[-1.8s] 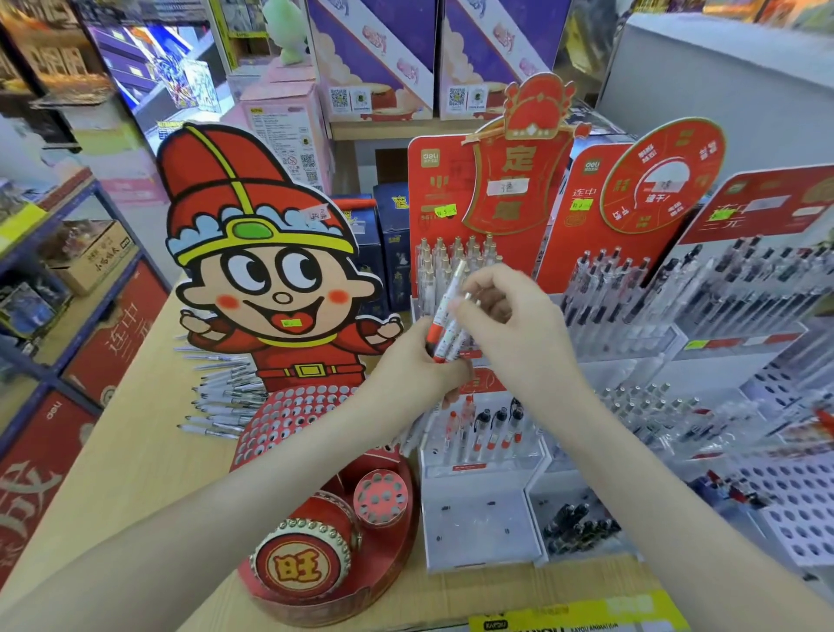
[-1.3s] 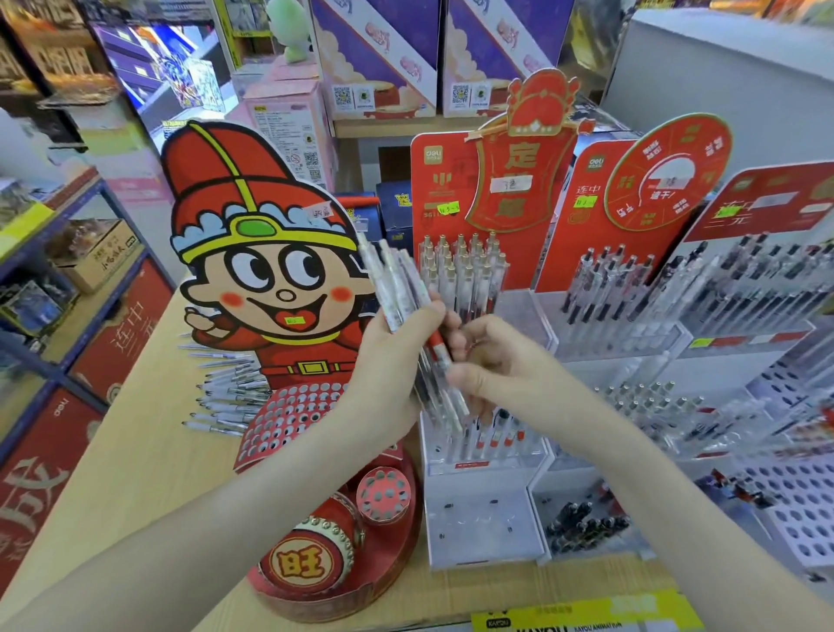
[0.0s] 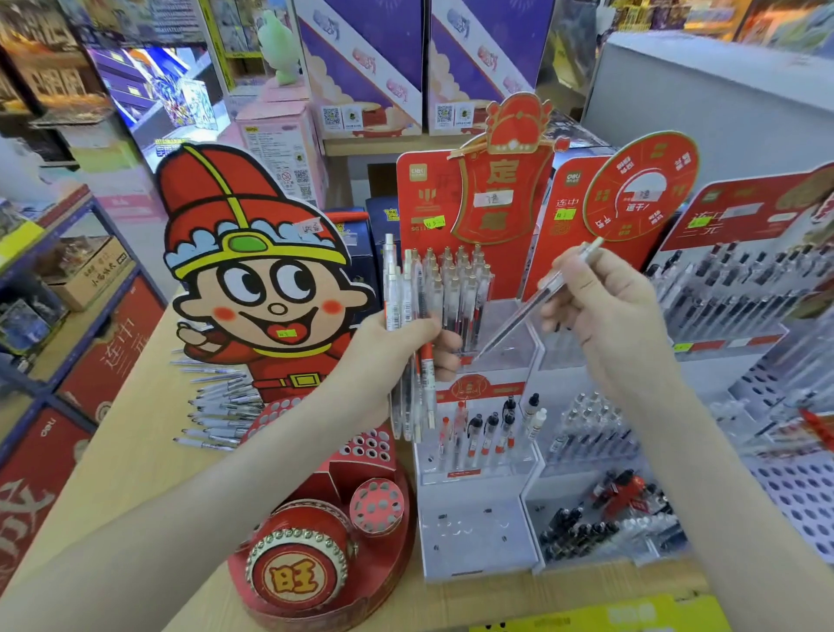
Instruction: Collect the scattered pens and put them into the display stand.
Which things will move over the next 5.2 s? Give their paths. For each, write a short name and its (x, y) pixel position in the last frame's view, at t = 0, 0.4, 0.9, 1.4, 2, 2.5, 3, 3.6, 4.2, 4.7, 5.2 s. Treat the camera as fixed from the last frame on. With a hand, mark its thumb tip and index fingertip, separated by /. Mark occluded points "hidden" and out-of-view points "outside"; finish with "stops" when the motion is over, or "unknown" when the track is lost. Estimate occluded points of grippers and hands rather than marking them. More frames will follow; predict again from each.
bunch of white pens: (408, 339) (401, 339) (420, 340) (452, 303) (442, 281) (445, 279) (408, 271) (399, 282) (408, 287) (442, 285) (409, 294)
white gel pen: (537, 301) (508, 298) (482, 312) hidden hidden hidden hidden hidden hidden hidden hidden
white gel pen: hidden hidden hidden (498, 312) (550, 255) (507, 279) (531, 242) (499, 276) hidden hidden hidden
white gel pen: hidden hidden hidden hidden hidden hidden hidden hidden hidden (555, 242) (514, 276)
left hand: (439, 321)/(444, 320) (430, 322)/(434, 325) (450, 328)/(456, 327) (484, 304)/(501, 296) (482, 290)/(484, 288) (488, 274)/(494, 273) (443, 261)/(457, 253) (434, 272)/(448, 262) (445, 282)/(457, 273) (488, 281)/(496, 279) (447, 273)/(440, 285)
right hand: (558, 257)/(550, 270) (520, 273)/(515, 279) (477, 304)/(493, 302) (522, 241)/(518, 256) (557, 232)/(591, 172) (512, 262)/(513, 253) (539, 220)/(537, 208) (510, 245)/(506, 236) (509, 251)/(506, 231) (570, 218)/(555, 223) (520, 269)/(514, 278)

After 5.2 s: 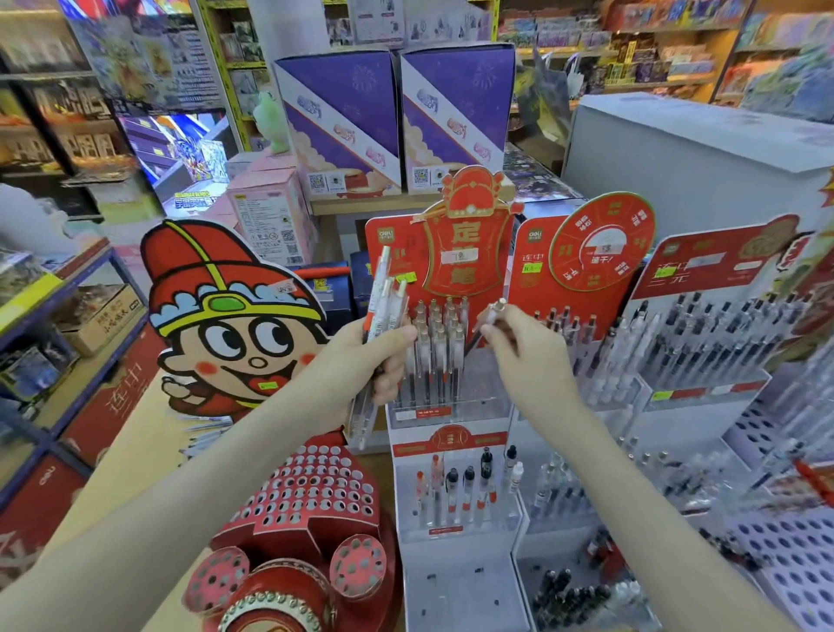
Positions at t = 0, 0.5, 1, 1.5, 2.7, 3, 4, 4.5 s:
bunch of white pens: (377, 349) (379, 353) (388, 352) (413, 352) (411, 354) (440, 343) (396, 344) (409, 338)
white gel pen: (483, 328) (462, 354) hidden hidden hidden hidden hidden hidden
white gel pen: hidden hidden hidden hidden hidden hidden (493, 347) (473, 356)
left hand: (414, 328)/(407, 340) (420, 338)/(421, 347) (420, 336)/(435, 335) (449, 349)/(466, 345) (440, 358)/(441, 365) (461, 356)/(460, 338) (421, 317)/(426, 310) (436, 319)/(450, 326)
right hand: (488, 322)/(484, 331) (475, 330)/(470, 330) (488, 340)/(472, 342) (482, 302)/(478, 317) (450, 330)/(473, 332) (449, 338)/(456, 350) (505, 326)/(502, 322) (474, 350)/(476, 348)

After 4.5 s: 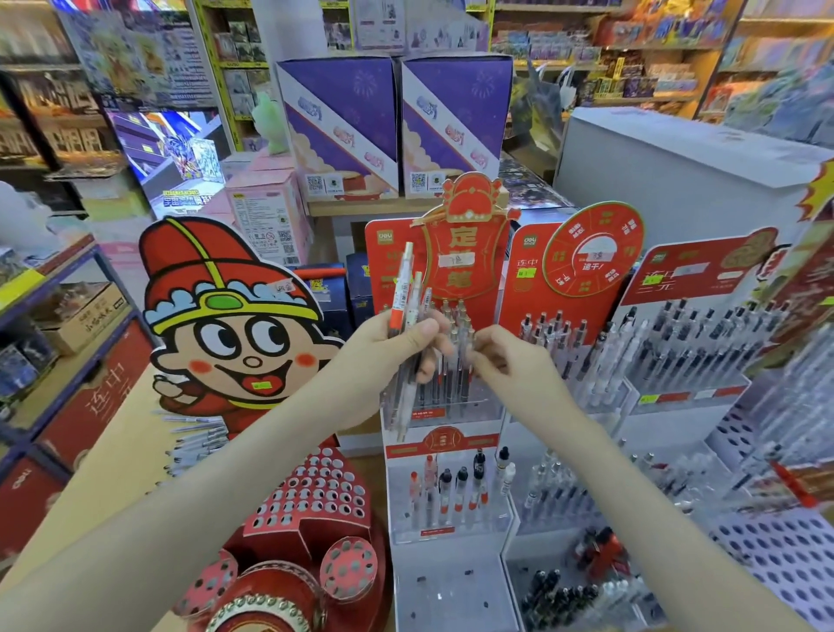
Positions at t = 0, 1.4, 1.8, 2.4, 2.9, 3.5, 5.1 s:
bunch of white pens: (407, 339) (434, 260) (397, 270) (398, 278) (422, 286) (410, 292) (432, 309)
white gel pen: hidden (494, 341) (506, 292) (481, 321) (470, 337) (471, 337) hidden
left hand: (433, 321)/(446, 328) (468, 274)/(459, 273) (430, 257)/(432, 284) (429, 269)/(431, 290) (453, 282)/(451, 301) (435, 287)/(437, 287) (446, 308)/(454, 308)
right hand: (469, 352)/(470, 350) (486, 329)/(455, 303) (507, 290)/(501, 280) (491, 295)/(479, 304) (474, 312)/(470, 309) (477, 306)/(470, 309) (471, 280)/(470, 268)

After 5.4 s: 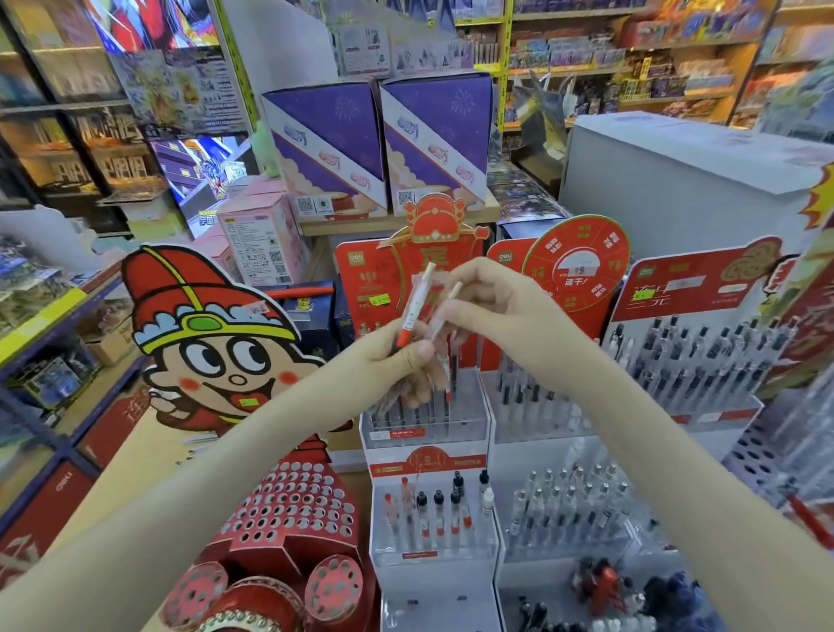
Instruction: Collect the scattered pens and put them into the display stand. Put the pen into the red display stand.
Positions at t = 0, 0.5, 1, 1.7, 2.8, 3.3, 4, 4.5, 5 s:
white gel pen: (434, 332) (468, 342) (453, 363) hidden hidden hidden hidden hidden hidden
white gel pen: hidden (363, 336) (382, 349) (476, 319) (453, 379) hidden hidden hidden hidden
left hand: (435, 344)/(442, 344) (392, 346)/(399, 359) (406, 365)/(405, 377) (439, 361)/(428, 334) (404, 399)/(413, 344) unknown
right hand: (444, 310)/(443, 300) (479, 314)/(475, 312) (451, 338)/(448, 331) (480, 299)/(477, 298) (461, 362)/(466, 370) unknown

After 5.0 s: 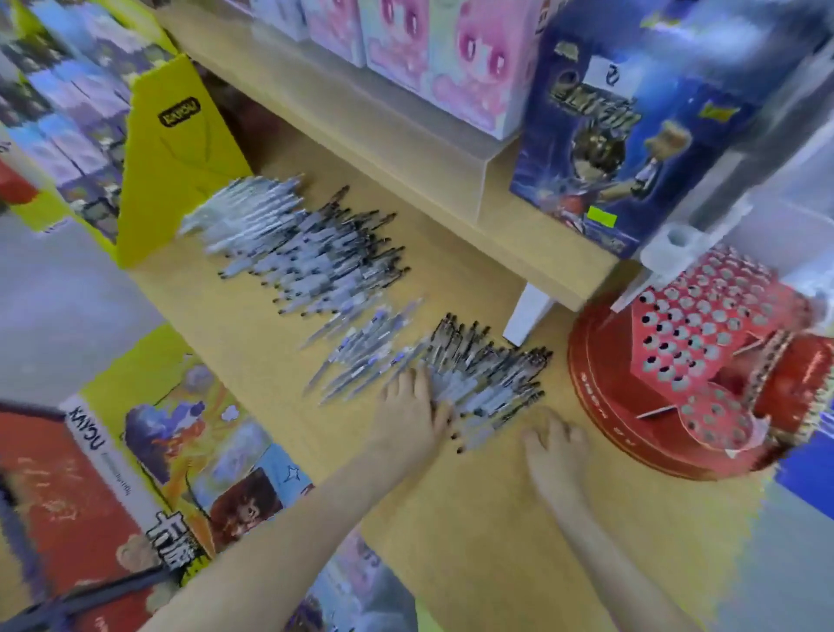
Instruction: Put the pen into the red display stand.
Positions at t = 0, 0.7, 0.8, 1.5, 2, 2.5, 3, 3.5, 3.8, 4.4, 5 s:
bunch of black-tipped pens: (480, 378) (490, 381) (494, 382) (456, 402) (449, 417) (486, 494) (582, 498) outside (811, 437) (726, 380) (729, 376)
black-tipped pen: hidden hidden hidden hidden hidden hidden hidden outside outside (762, 219) (702, 241)
left hand: (448, 396)/(419, 363) (482, 397)/(467, 357) (500, 398)/(479, 363) (470, 420)/(469, 398) (476, 439)/(470, 409) (514, 506)/(515, 479) (627, 515)/(596, 457) outside (820, 399)/outside (746, 357)/(745, 363) (756, 354)/(742, 354)
right hand: (530, 428)/(546, 408) (478, 347)/(511, 373) (480, 349)/(499, 374) (474, 397)/(453, 384) (467, 411)/(445, 395) (503, 491)/(492, 470) (617, 501)/(606, 457) outside outside (743, 220)/(745, 211) (697, 245)/(685, 248)

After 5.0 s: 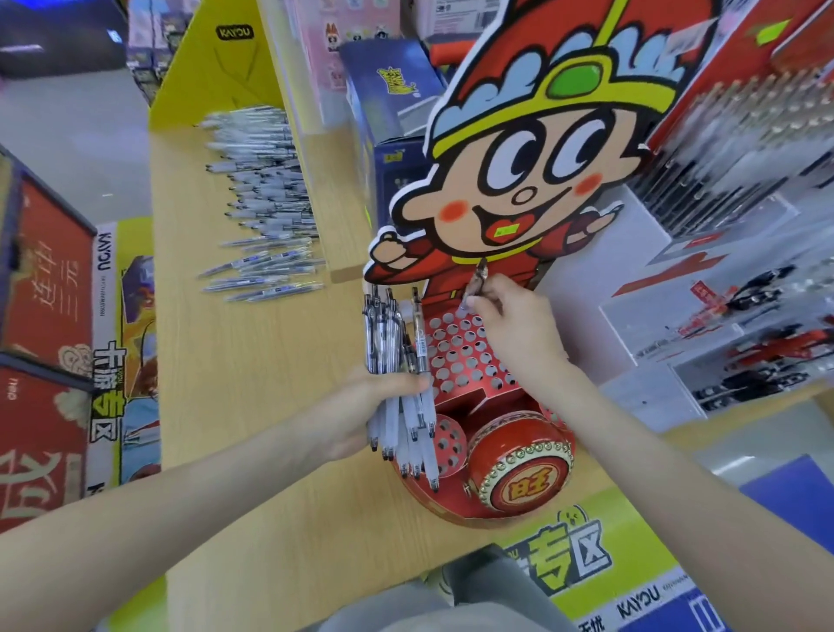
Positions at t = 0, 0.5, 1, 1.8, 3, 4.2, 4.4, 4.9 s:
bunch of black-tipped pens: (399, 383) (392, 392) (414, 400) (417, 378) (414, 387) (418, 385) (407, 388) (409, 381)
black-tipped pen: hidden hidden hidden (497, 289) (479, 297) stops
black-tipped pen: hidden hidden hidden hidden hidden (482, 391) (526, 353) (514, 297)
left hand: (436, 384)/(434, 382) (429, 390)/(429, 386) (453, 402)/(451, 381) (462, 389)/(456, 360) (460, 398)/(457, 369) (456, 398)/(461, 387) (447, 404)/(439, 395) (441, 398)/(434, 390)
right hand: (473, 293)/(471, 294) (468, 289)/(471, 291) (453, 319)/(473, 315) (496, 289)/(495, 285) (481, 294)/(484, 286) (494, 344)/(491, 348) (546, 304)/(551, 289) (523, 280)/(530, 270)

